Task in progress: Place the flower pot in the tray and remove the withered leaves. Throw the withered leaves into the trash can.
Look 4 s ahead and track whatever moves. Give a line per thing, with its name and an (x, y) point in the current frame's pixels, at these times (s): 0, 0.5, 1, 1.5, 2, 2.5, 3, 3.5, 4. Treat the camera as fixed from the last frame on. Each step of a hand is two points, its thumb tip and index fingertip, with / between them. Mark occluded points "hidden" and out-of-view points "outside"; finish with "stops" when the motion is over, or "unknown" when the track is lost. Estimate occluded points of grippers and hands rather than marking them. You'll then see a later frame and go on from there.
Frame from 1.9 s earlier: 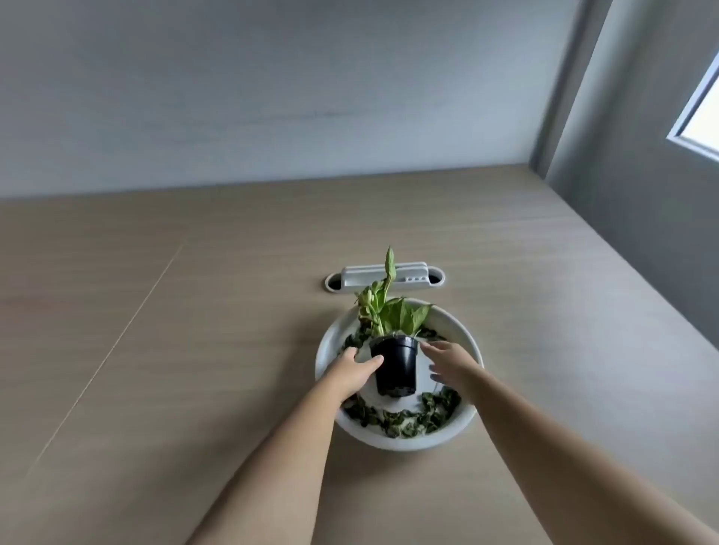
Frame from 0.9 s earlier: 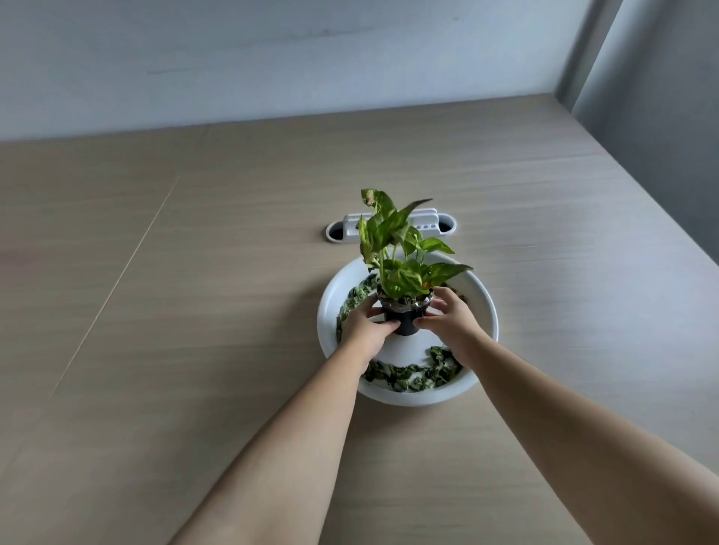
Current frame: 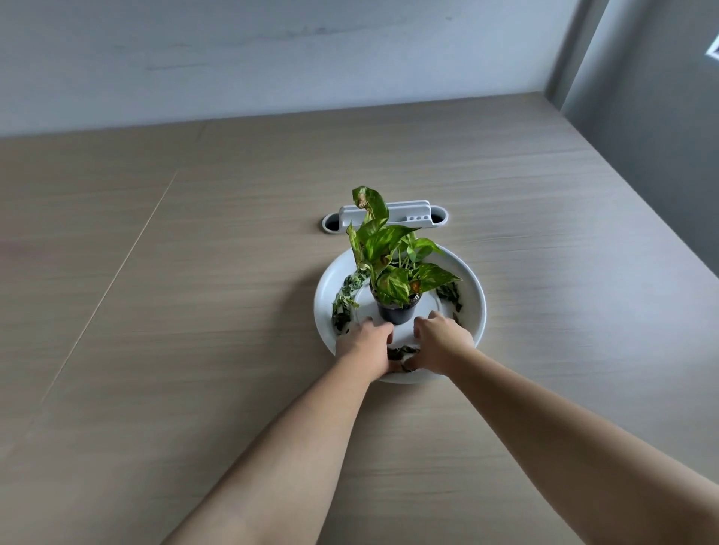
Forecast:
bunch of withered leaves: (392, 355) (386, 346) (426, 342) outside outside hidden hidden hidden hidden
bunch of withered leaves: (413, 353) (417, 345) (474, 340) outside outside hidden hidden hidden hidden
left hand: (381, 351)/(388, 339) (372, 345)/(389, 346) (417, 343)/(431, 344) outside outside outside outside (484, 396)/(484, 386) (408, 366)/(419, 344)
right hand: (409, 361)/(419, 335) (435, 342)/(418, 345) (478, 337)/(466, 332) outside outside outside outside (628, 420)/(600, 413) (440, 349)/(445, 332)

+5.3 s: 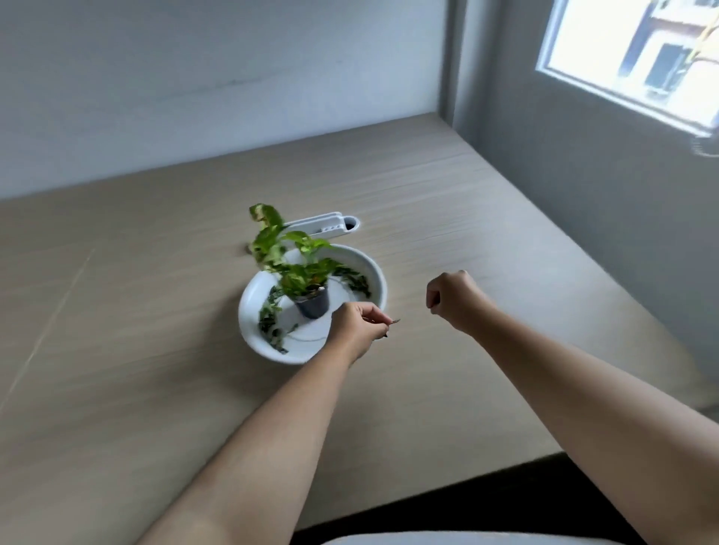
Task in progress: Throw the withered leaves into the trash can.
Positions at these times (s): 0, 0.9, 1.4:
bunch of withered leaves: (388, 328) outside hidden
bunch of withered leaves: (434, 306) outside hidden
left hand: (382, 332)/(391, 328) outside outside
right hand: (447, 304)/(435, 313) outside outside

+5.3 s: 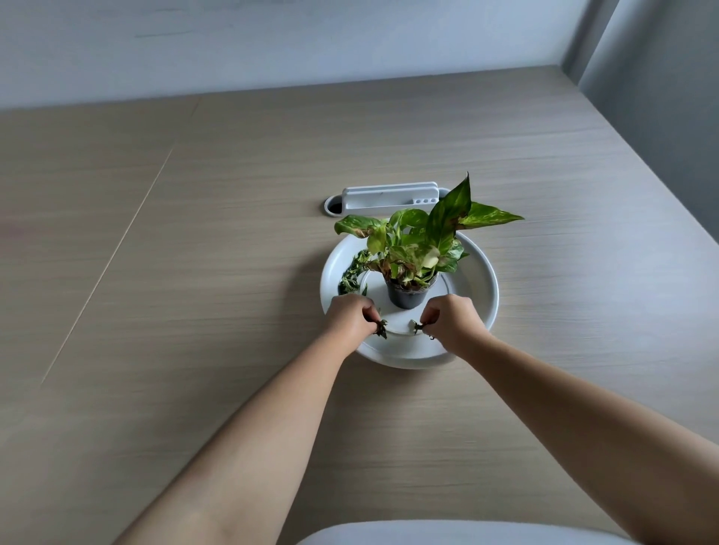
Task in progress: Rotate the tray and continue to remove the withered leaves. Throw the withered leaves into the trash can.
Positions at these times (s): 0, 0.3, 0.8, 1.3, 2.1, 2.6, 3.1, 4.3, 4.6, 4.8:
bunch of withered leaves: (380, 328) (358, 328) (329, 344) (583, 524) hidden outside hidden hidden hidden hidden
bunch of withered leaves: (419, 327) (414, 330) (410, 336) (488, 338) outside outside hidden hidden hidden hidden
left hand: (370, 323)/(376, 321) (360, 319)/(364, 313) (355, 323)/(360, 316) (418, 340)/(423, 334) outside outside outside (333, 351)/(351, 326) (364, 351)/(373, 352) (362, 361)/(369, 334)
right hand: (435, 327)/(424, 326) (429, 332)/(407, 322) (423, 335)/(408, 334) (485, 337)/(484, 330) outside outside outside (421, 384)/(408, 356) (463, 349)/(443, 341) (465, 343)/(442, 332)

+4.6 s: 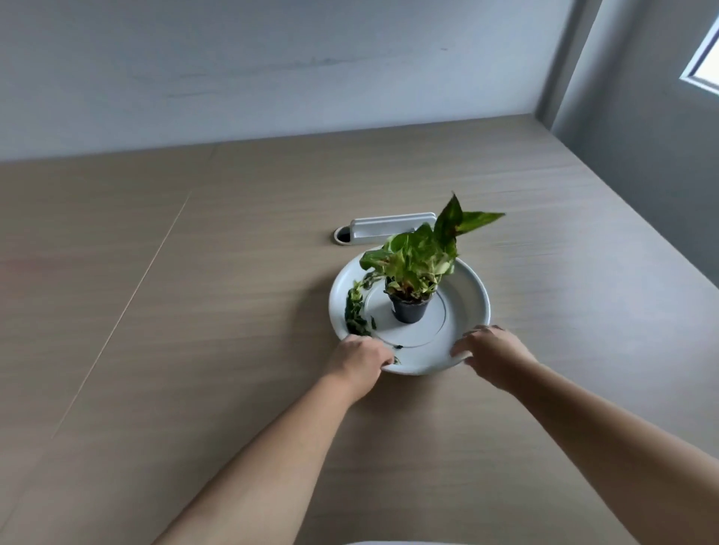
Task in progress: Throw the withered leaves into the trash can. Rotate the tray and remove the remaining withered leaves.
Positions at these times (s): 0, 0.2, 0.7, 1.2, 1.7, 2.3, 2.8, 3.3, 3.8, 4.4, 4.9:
bunch of withered leaves: (357, 326) (357, 326) (357, 326) (404, 342) (419, 337) (386, 323) (404, 336) outside outside outside outside
bunch of withered leaves: (394, 360) (394, 360) (394, 360) (394, 360) (436, 335) (423, 347) (456, 334) outside outside outside outside
left hand: (379, 360)/(387, 361) (377, 370)/(382, 345) (399, 379)/(393, 366) (396, 360)/(396, 336) (397, 359)/(405, 358) (373, 339)/(373, 337) (385, 342)/(385, 338) (546, 369)/(548, 366) (584, 388)/(586, 385) (644, 411)/(647, 409) outside
right hand: (469, 355)/(450, 350) (470, 348)/(448, 341) (476, 338)/(458, 342) (424, 361)/(425, 339) (439, 352)/(427, 357) (427, 356)/(408, 362) (447, 341)/(439, 339) (639, 403)/(622, 394) (718, 460)/(693, 448) outside outside

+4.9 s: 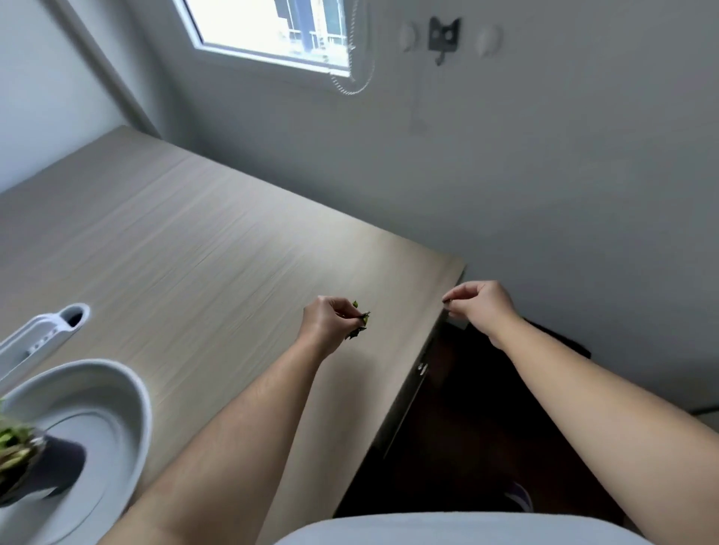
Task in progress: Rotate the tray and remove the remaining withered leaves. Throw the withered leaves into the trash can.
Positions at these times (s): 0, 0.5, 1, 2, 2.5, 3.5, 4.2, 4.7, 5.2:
green plant in black pot: (22, 461) (22, 461) (22, 461) (22, 461) (22, 461) (20, 444) (29, 443) stops
bunch of withered leaves: (359, 321) (570, 301) (547, 329) hidden hidden hidden hidden hidden hidden
bunch of withered leaves: (446, 307) (637, 323) (596, 347) hidden hidden hidden hidden hidden hidden
bunch of withered leaves: outside outside outside outside outside outside (98, 521) (97, 523) (83, 509)
bunch of withered leaves: outside outside outside outside outside outside (60, 528) (80, 508) (100, 474)
left hand: (360, 325)/(362, 322) (566, 308)/(566, 304) (544, 328)/(542, 328) (386, 269)/(389, 271) outside/(34, 535) outside (75, 538)/(71, 529) outside/(76, 531) (52, 538)/(52, 533)
right hand: (449, 309)/(445, 305) (639, 330)/(638, 325) (597, 347)/(592, 346) (449, 252)/(441, 260) (140, 460)/(133, 466) (148, 465)/(131, 474) (86, 524)/(102, 485) (112, 474)/(103, 492) (122, 445)/(107, 462)

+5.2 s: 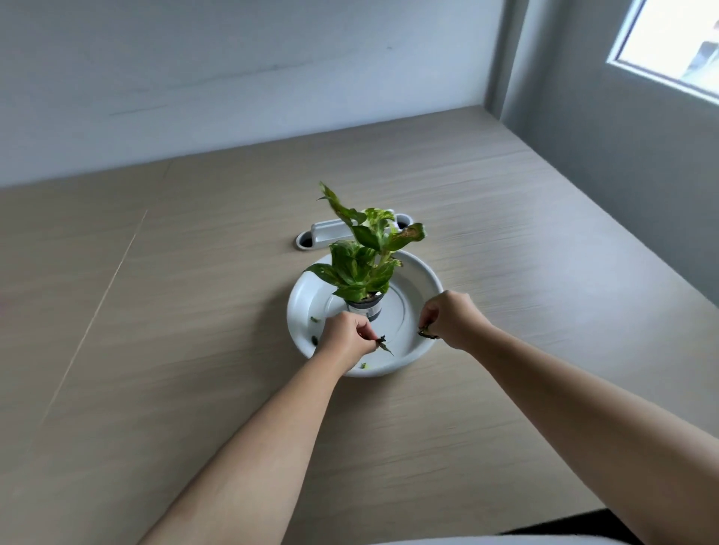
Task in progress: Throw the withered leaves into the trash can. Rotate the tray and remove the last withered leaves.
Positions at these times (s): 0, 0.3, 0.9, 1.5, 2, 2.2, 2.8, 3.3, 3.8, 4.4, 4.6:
bunch of withered leaves: (382, 343) (539, 361) outside outside hidden hidden hidden hidden hidden hidden hidden
bunch of withered leaves: (427, 334) (600, 363) outside outside hidden hidden hidden hidden hidden hidden hidden
bunch of withered leaves: hidden (348, 351) (348, 351) (348, 351) (348, 351) (348, 351) (348, 351) (348, 351) (348, 351) (367, 354) (378, 333)
left hand: (374, 345)/(376, 343) (517, 359)/(523, 358) outside outside outside outside (423, 396)/(420, 388) (318, 360)/(327, 348) (343, 357)/(333, 347) (334, 351)/(346, 352) (340, 355)/(351, 357)
right hand: (437, 327)/(422, 329) (617, 362)/(592, 359) outside outside outside outside (553, 393)/(543, 399) (393, 374)/(388, 363) (430, 327)/(403, 324) (388, 350)/(371, 354) (390, 339)/(379, 340)

